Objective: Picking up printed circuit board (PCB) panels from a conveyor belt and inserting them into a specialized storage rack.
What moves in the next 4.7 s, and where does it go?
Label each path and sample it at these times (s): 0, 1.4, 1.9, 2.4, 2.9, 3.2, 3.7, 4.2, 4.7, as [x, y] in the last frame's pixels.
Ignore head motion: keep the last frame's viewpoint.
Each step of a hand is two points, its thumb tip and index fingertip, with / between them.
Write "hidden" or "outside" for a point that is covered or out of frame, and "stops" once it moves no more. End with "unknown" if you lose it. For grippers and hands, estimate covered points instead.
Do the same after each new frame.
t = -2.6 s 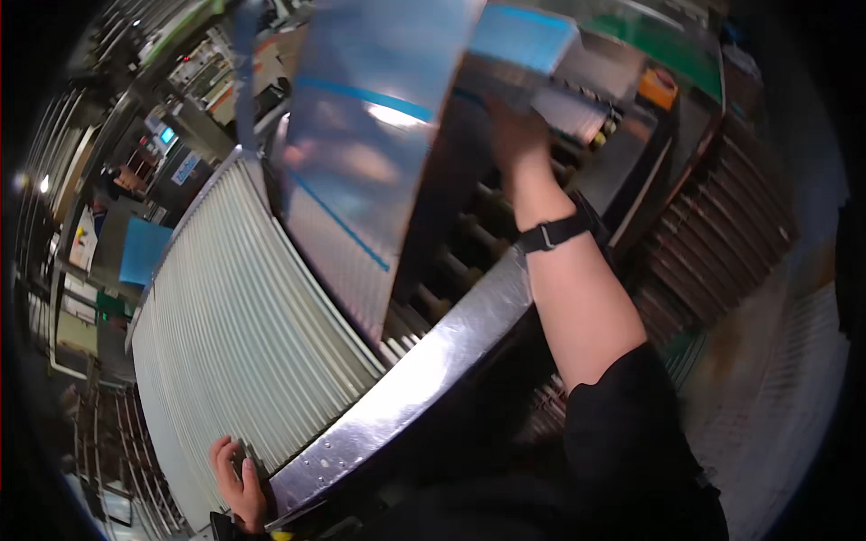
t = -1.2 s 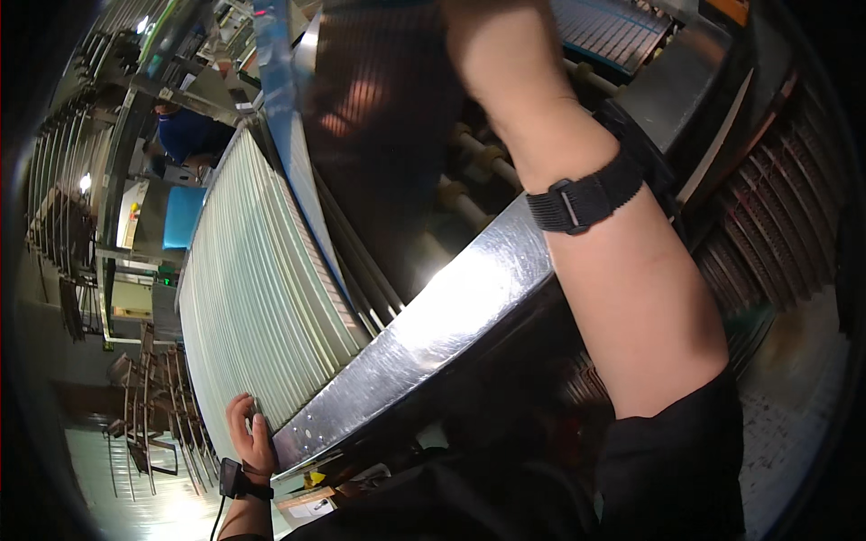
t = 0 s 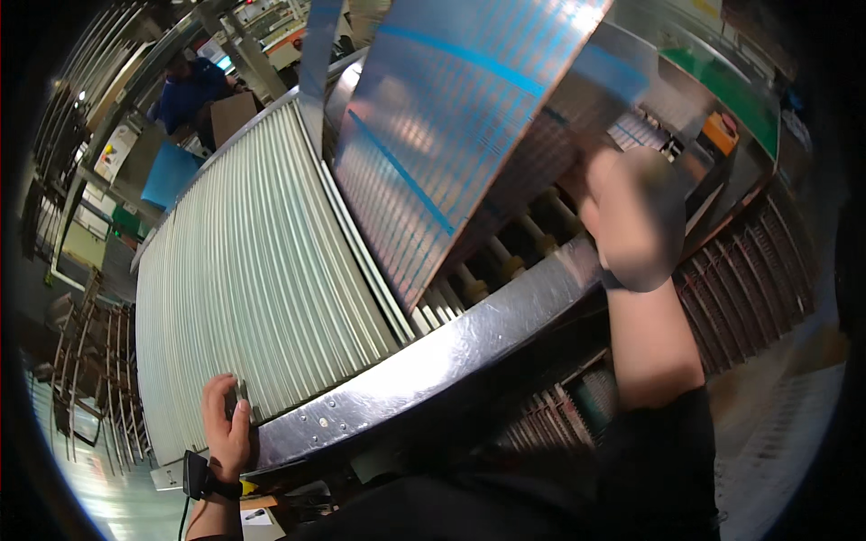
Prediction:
left hand: [242, 407]/[233, 384] [251, 407]/[239, 385] [260, 482]/[244, 468] outside outside outside outside outside outside
right hand: [573, 125]/[559, 118] [463, 158]/[472, 153] [134, 415]/[158, 351] [128, 462]/[123, 452] [173, 430]/[166, 418] [173, 427]/[166, 414] [171, 430]/[164, 416] [174, 448]/[166, 434] [158, 467]/[156, 461]

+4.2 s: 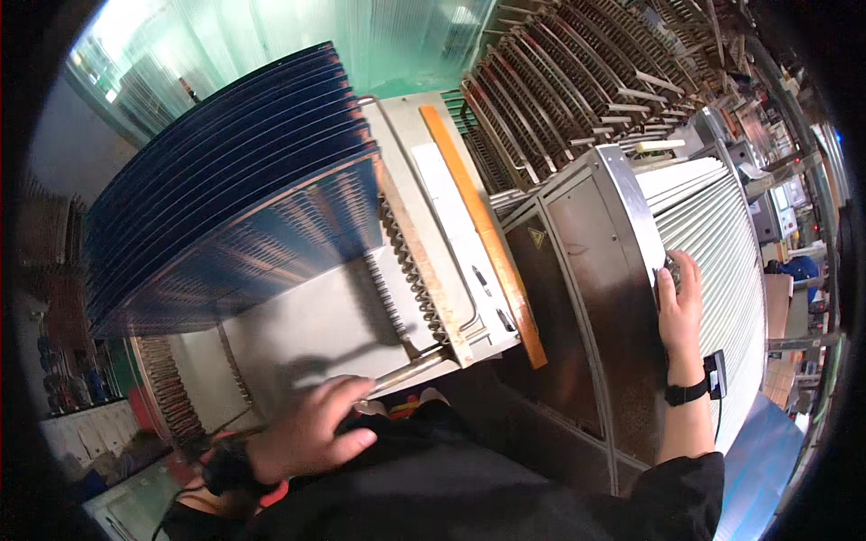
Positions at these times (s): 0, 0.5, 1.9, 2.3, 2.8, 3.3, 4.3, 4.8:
slotted metal rack with blue PCB panels: [284, 264] [267, 299] [257, 291] [241, 289] [203, 279] stops
left hand: [366, 429]/[364, 378] [400, 394]/[394, 364] [163, 378]/[173, 368] [170, 360]/[180, 354] [168, 386]/[171, 380] [191, 481]/[193, 480] [138, 398]/[141, 400] [114, 328]/[117, 330]
right hand: [666, 276]/[675, 259] [663, 235]/[655, 212] [459, 144]/[454, 157] [466, 157]/[449, 165] [552, 149]/[555, 142] [97, 338]/[93, 317] [115, 221]/[117, 210] [132, 217]/[133, 208]

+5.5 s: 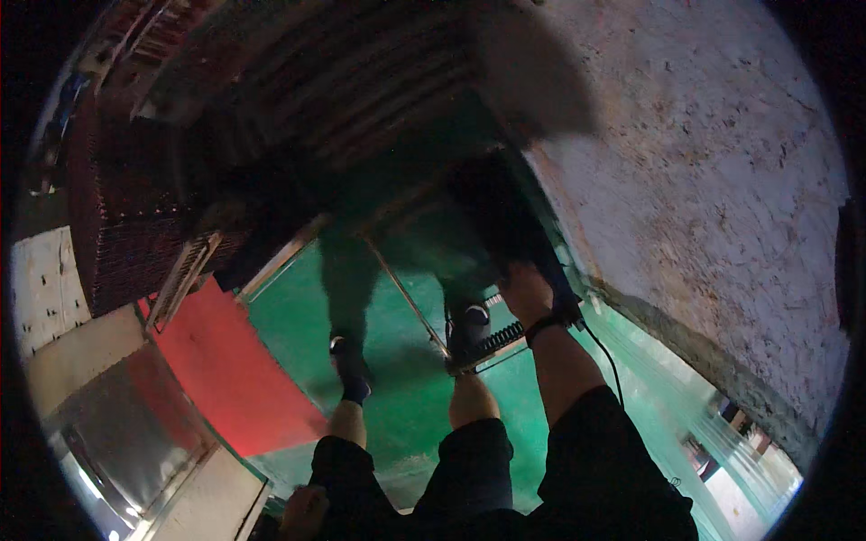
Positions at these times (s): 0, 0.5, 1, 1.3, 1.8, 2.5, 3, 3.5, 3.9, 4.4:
stack of blue and copper PCB panels: [498, 230] [528, 240] outside hidden outside outside outside hidden hidden hidden
left hand: [321, 499]/[318, 489] [327, 489]/[322, 471] unknown
right hand: [503, 275]/[511, 266] [559, 309]/[568, 313] unknown

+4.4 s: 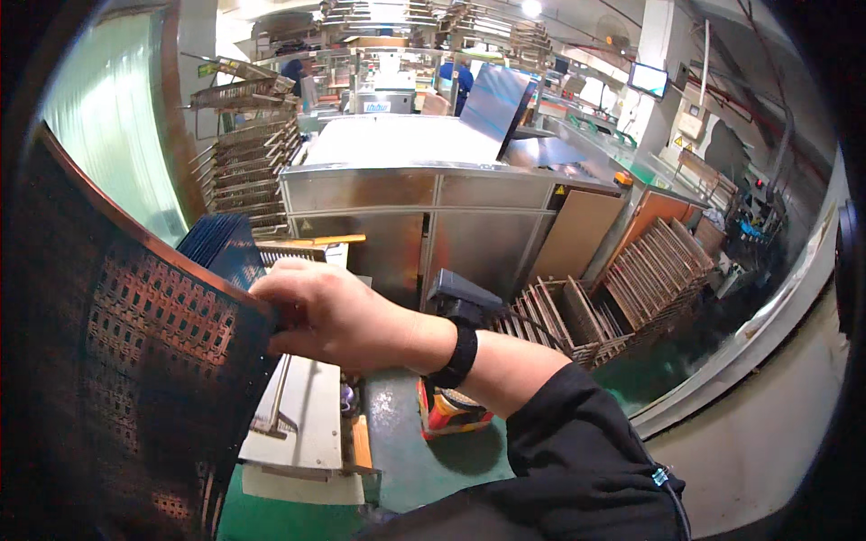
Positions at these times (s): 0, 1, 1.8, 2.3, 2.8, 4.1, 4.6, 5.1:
stack of blue and copper PCB panels: [115, 352] [171, 242] [169, 240] [181, 259] [181, 268] [191, 275] stops
left hand: [108, 510]/[111, 497] [117, 358]/[102, 353] [101, 372]/[94, 369] [128, 343]/[129, 350] [134, 386]/[121, 385] [142, 371]/[135, 370] [146, 362]/[129, 363] [146, 388]/[135, 386]
right hand: [277, 345]/[254, 302] [287, 185]/[277, 173] [252, 219]/[247, 209] [261, 237]/[253, 224] [273, 220]/[263, 210] [262, 242]/[257, 234] [273, 233]/[263, 223] [268, 242]/[261, 231]

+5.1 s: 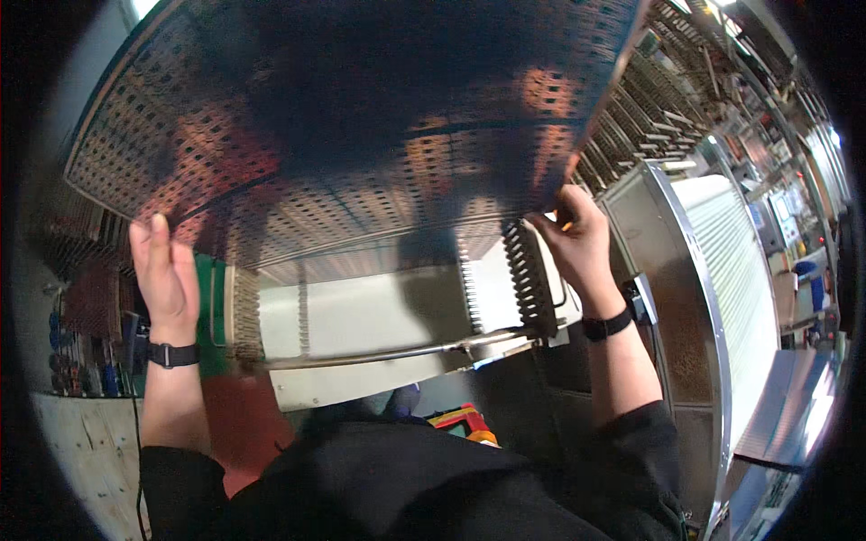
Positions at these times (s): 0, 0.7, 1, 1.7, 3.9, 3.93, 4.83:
stack of blue and copper PCB panels: [359, 142] [364, 136] [365, 128] [365, 141] [365, 186] [367, 186] [365, 255]
left hand: [155, 214]/[161, 189] [162, 204]/[169, 183] [157, 202]/[160, 179] [164, 203]/[170, 183] [165, 238]/[168, 230] [167, 238]/[169, 229] [166, 302]/[169, 286]
right hand: [537, 218]/[548, 197] [531, 216]/[541, 208] [532, 228]/[542, 209] [529, 215]/[538, 208] [548, 238]/[561, 218] [553, 239]/[565, 220] [464, 184]/[504, 67]

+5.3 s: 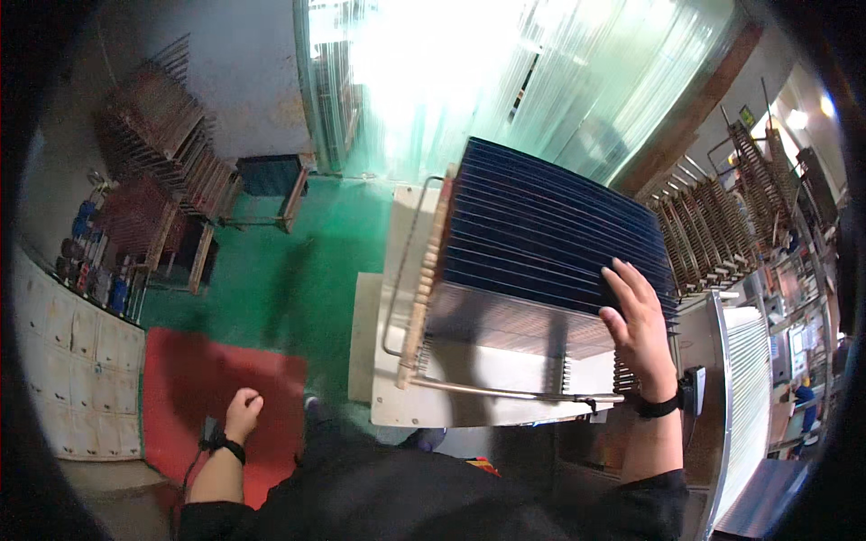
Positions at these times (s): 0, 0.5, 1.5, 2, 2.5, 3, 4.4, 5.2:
stack of blue and copper PCB panels: [269, 174] [269, 174] [269, 174] [269, 174] [256, 178] [252, 164] [246, 87] [296, 106]
left hand: [259, 401]/[255, 395] [207, 399]/[207, 396] [183, 273]/[184, 276] [175, 250]/[175, 254] [219, 218]/[223, 229] [213, 207]/[215, 216] [181, 115]/[181, 114] [271, 102]/[290, 105]
right hand: [602, 308]/[610, 270] [260, 227]/[263, 215] [277, 150]/[286, 149] [277, 151]/[284, 143] [266, 182]/[272, 173] [266, 159]/[270, 160] [248, 27]/[260, 36] [207, 414]/[351, 391]

